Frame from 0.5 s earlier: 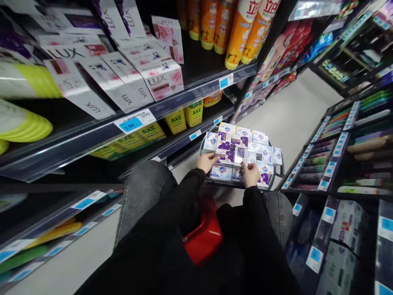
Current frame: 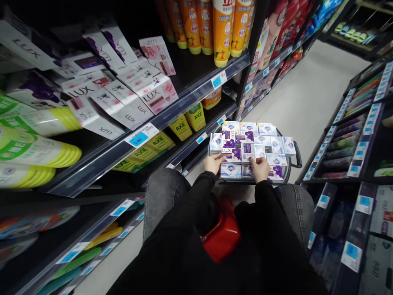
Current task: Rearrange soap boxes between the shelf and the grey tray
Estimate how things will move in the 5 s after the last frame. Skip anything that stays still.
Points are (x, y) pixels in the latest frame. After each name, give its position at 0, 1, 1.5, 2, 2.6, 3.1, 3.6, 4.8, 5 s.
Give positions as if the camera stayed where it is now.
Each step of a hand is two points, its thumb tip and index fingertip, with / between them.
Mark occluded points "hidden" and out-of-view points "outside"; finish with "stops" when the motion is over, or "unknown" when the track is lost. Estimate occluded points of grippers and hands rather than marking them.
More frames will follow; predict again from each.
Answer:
purple and white LUX soap box: hidden hidden hidden (148, 124) (253, 182) (260, 154) (262, 142) (259, 139) (263, 144)
left hand: (225, 157)/(222, 153) (198, 151)/(199, 143) unknown
right hand: (251, 157)/(255, 162) (259, 158)/(259, 163) (270, 172)/(269, 172) (278, 172)/(275, 171) (277, 178)/(271, 170) unknown

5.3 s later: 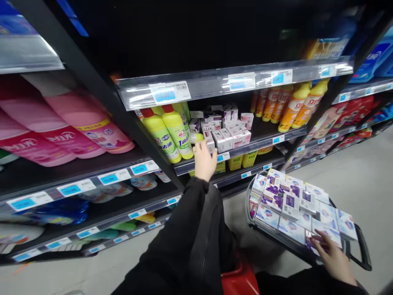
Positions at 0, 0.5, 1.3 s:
left hand: (217, 150)/(212, 142) (231, 116)/(229, 106) (216, 130)/(222, 128)
right hand: (312, 237)/(313, 231) (312, 238)/(308, 237) (311, 233)/(308, 234)

